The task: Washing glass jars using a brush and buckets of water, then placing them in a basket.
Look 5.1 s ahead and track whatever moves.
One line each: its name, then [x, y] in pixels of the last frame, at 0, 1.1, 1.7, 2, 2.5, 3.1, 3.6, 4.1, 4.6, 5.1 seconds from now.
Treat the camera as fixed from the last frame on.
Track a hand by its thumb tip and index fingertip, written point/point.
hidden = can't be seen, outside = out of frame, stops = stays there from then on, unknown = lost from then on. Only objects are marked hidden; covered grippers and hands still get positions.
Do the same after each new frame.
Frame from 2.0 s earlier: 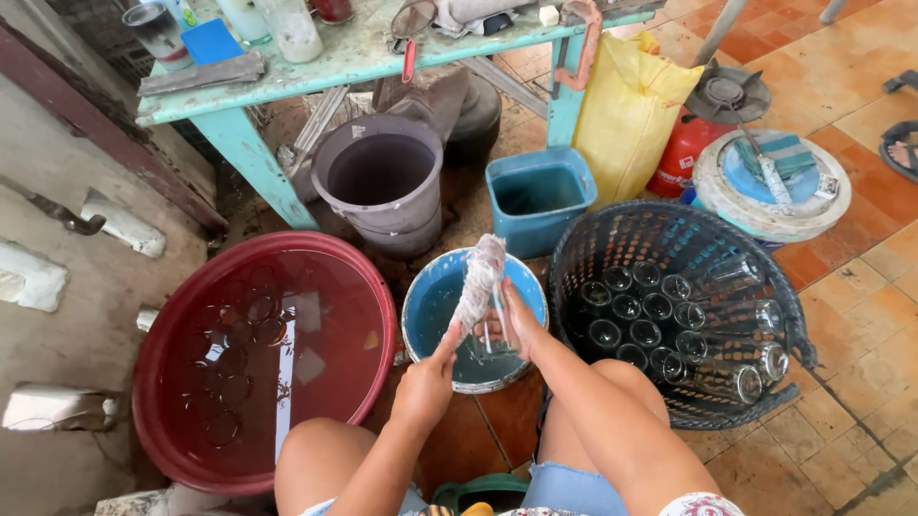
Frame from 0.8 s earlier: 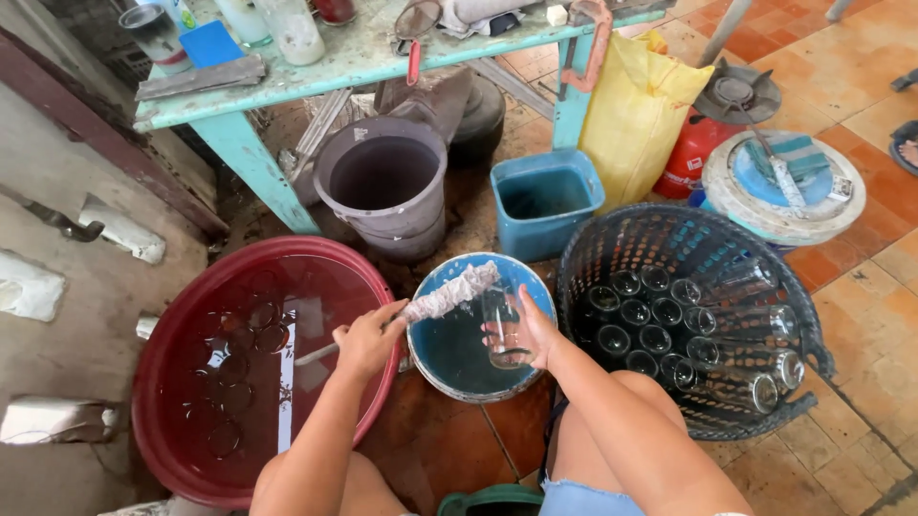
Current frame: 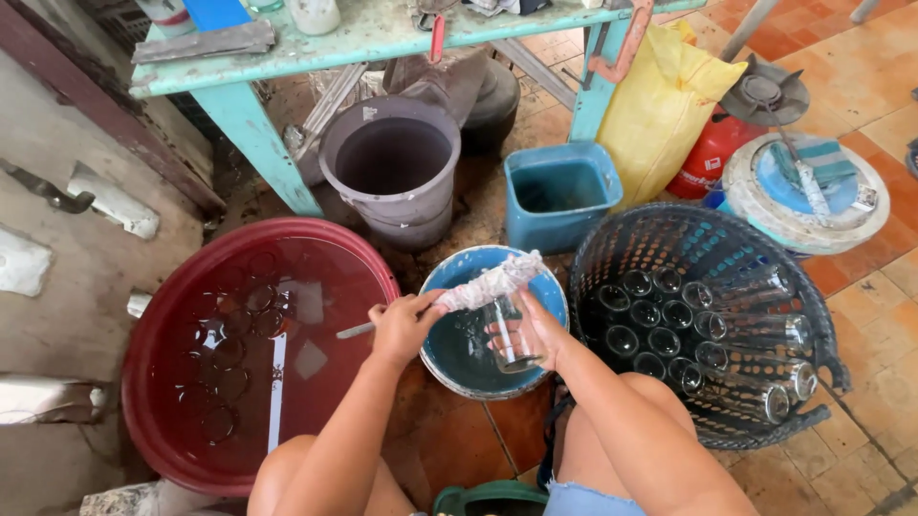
cloth-wrapped bottle brush: [468, 294] [484, 296] [471, 348] [461, 302] [501, 335] [502, 297] [458, 326] [489, 341] [479, 305] [455, 307]
tall clear glass jar: [512, 327] [519, 324] [529, 294] [532, 295] [524, 308] [510, 305] [519, 299] [516, 315] [504, 308] [518, 300]
left hand: [445, 309]/[445, 292] [457, 309]/[456, 290] [455, 348]/[452, 354] [430, 338]/[440, 311] [449, 396]/[474, 345] [477, 354]/[482, 315] [448, 337]/[452, 331] [454, 384]/[463, 348] [460, 359]/[464, 324] [437, 335]/[442, 315]
right hand: [516, 290]/[496, 298] [528, 279]/[500, 287] [548, 271]/[519, 282] [545, 273]/[528, 281] [538, 277]/[503, 297] [535, 279]/[507, 286] [539, 276]/[510, 288] [530, 281]/[503, 298] [527, 281]/[502, 286] [538, 280]/[504, 283]

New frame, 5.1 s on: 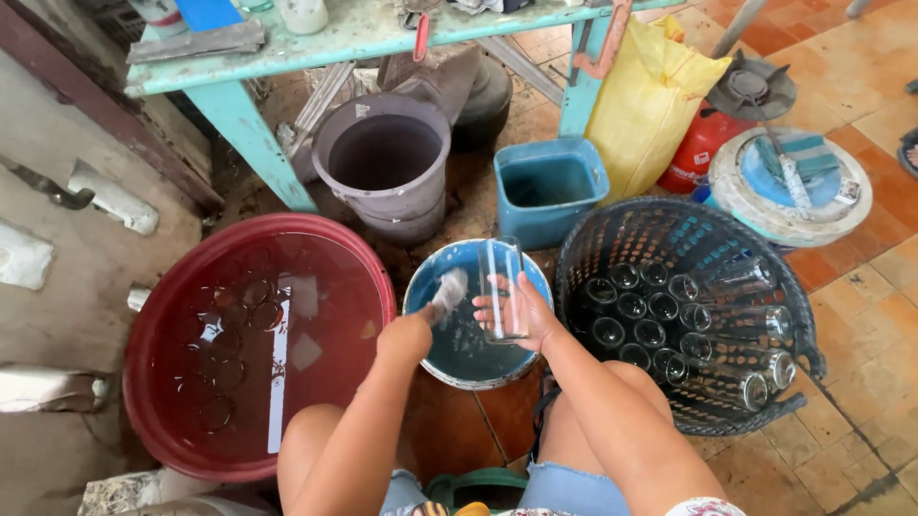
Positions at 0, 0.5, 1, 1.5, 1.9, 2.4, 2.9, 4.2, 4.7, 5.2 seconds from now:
cloth-wrapped bottle brush: [445, 298] [468, 321] [463, 291] [471, 292] [456, 272] [458, 321] [461, 292] [458, 315] [466, 292] [452, 301]
left hand: [427, 325]/[432, 306] [440, 364]/[443, 333] [449, 344]/[447, 312] [451, 346]/[451, 313] [446, 318]/[444, 289] [435, 351]/[440, 338] [439, 348]/[449, 311] [434, 363]/[436, 332] [451, 346]/[455, 311] [434, 347]/[431, 314]

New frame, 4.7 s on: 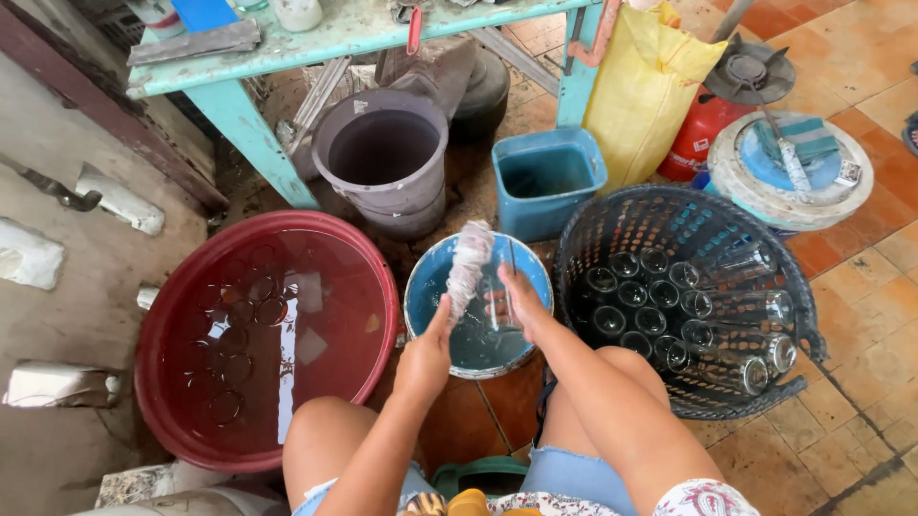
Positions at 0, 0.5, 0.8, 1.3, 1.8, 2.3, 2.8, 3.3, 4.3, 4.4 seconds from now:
cloth-wrapped bottle brush: [463, 280] [450, 288] [456, 283] [473, 296] [454, 268] [456, 281] [465, 284] [451, 293] [470, 290] [461, 277]
left hand: [450, 332]/[454, 299] [433, 334]/[430, 302] [440, 332]/[439, 299] [452, 345]/[451, 310] [438, 318]/[434, 289] [436, 340]/[436, 301] [442, 344]/[445, 302] [429, 318]/[440, 301] [443, 335]/[450, 301] [444, 329]/[446, 297]
right hand: [504, 262]/[505, 268] [511, 259]/[496, 263] [503, 271]/[489, 264] [507, 266]/[498, 269] [511, 263]/[491, 261] [503, 270]/[494, 261] [487, 285]/[499, 263] [507, 273]/[500, 258] [497, 272]/[511, 261] [485, 283]/[517, 258]

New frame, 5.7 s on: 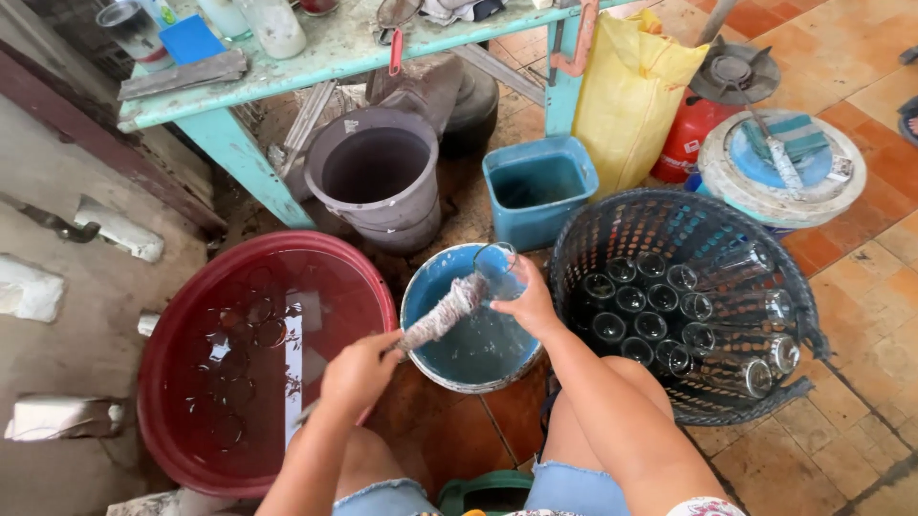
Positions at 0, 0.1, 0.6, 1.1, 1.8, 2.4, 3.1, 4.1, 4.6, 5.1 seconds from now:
cloth-wrapped bottle brush: [433, 320] [415, 306] [433, 286] [460, 303] [493, 299] [501, 297] [481, 315] [453, 320] [451, 316] [441, 337]
tall clear glass jar: [498, 274] [498, 271] [486, 286] [488, 277] [516, 257] [516, 257] [527, 254] [539, 258] stops
left hand: [400, 349]/[405, 334] [377, 341]/[382, 322] [394, 308]/[401, 291] [440, 334]/[426, 322] [463, 360]/[480, 351] [466, 350]/[479, 345] [449, 381]/[450, 392] [418, 372]/[410, 371] [393, 357]/[395, 340] [399, 373]/[397, 364]
right hand: [489, 309]/[512, 257] [493, 306]/[512, 256] [491, 313]/[485, 265] [495, 302]/[499, 248] [540, 244]/[501, 250] [541, 242]/[502, 246] [548, 236]/[531, 245] [559, 238]/[546, 247] [549, 239]/[532, 249] [528, 249]/[562, 239]

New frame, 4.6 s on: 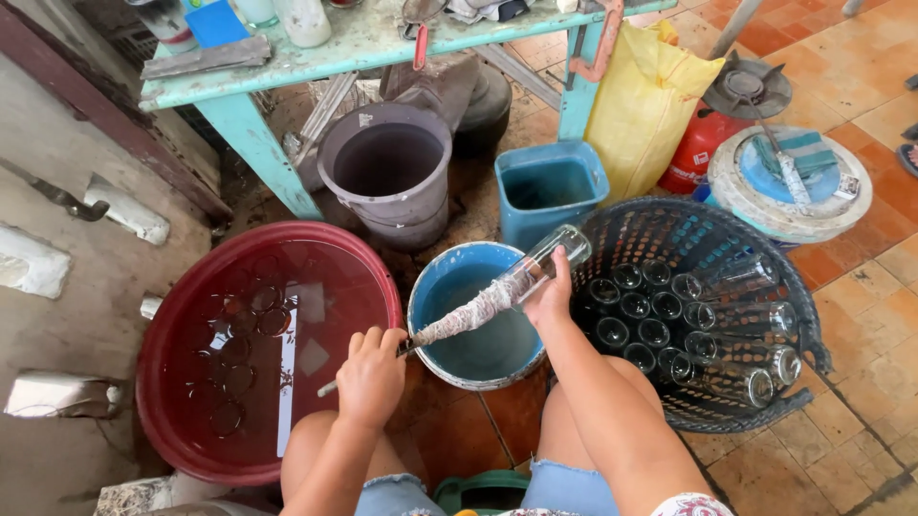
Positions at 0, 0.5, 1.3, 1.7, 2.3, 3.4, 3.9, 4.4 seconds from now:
cloth-wrapped bottle brush: [459, 318] [447, 339] [473, 324] [484, 308] [480, 325] [465, 307] [478, 310] [476, 326]
tall clear glass jar: [545, 262] [549, 265] [530, 278] [528, 279] [531, 267] [515, 265] [522, 267] [526, 270]
left hand: [399, 357]/[402, 339] [404, 373]/[402, 364] [428, 395]/[440, 355] [443, 382]/[461, 341] [439, 398]/[449, 358] [429, 382]/[438, 344] [437, 382]/[448, 342] [431, 402]/[442, 360]
right hand: [561, 245]/[542, 255] [540, 255]/[573, 247] [563, 256]/[548, 261] [534, 254]/[531, 260] [545, 249]/[538, 257] [536, 249]/[515, 249] [535, 252]/[519, 248] [537, 251]/[522, 257]

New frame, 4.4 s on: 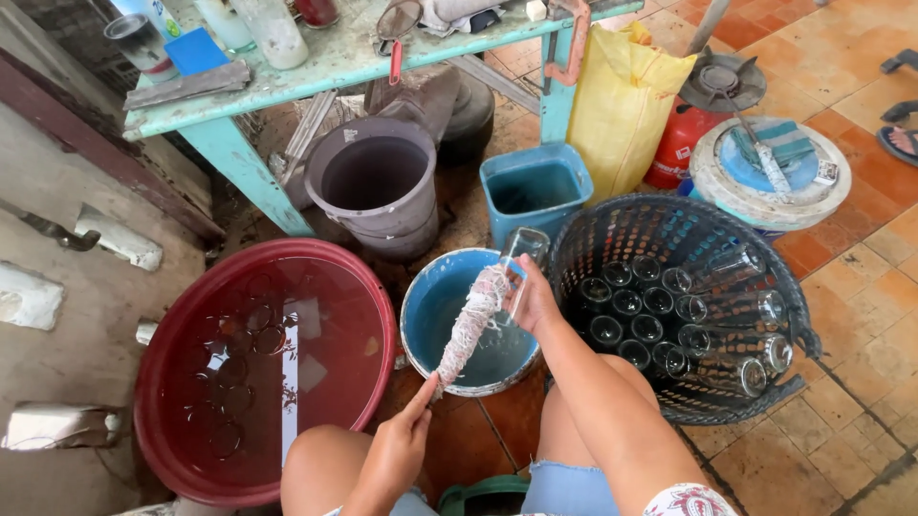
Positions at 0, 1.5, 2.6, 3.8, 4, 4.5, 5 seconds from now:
cloth-wrapped bottle brush: [466, 333] [463, 324] [465, 296] [468, 299] [469, 292] [466, 333] [471, 327]
left hand: [425, 411]/[435, 369] [427, 401]/[436, 361] [437, 364]/[442, 328] [432, 369]/[439, 332] [438, 361]/[442, 325] [426, 411]/[434, 372] [427, 402]/[437, 363]
right hand: [524, 254]/[511, 261] [531, 251]/[525, 241] [520, 260]/[507, 256] [510, 263]/[500, 259] [520, 260]/[502, 249] [533, 251]/[518, 241] [550, 251]/[518, 249]

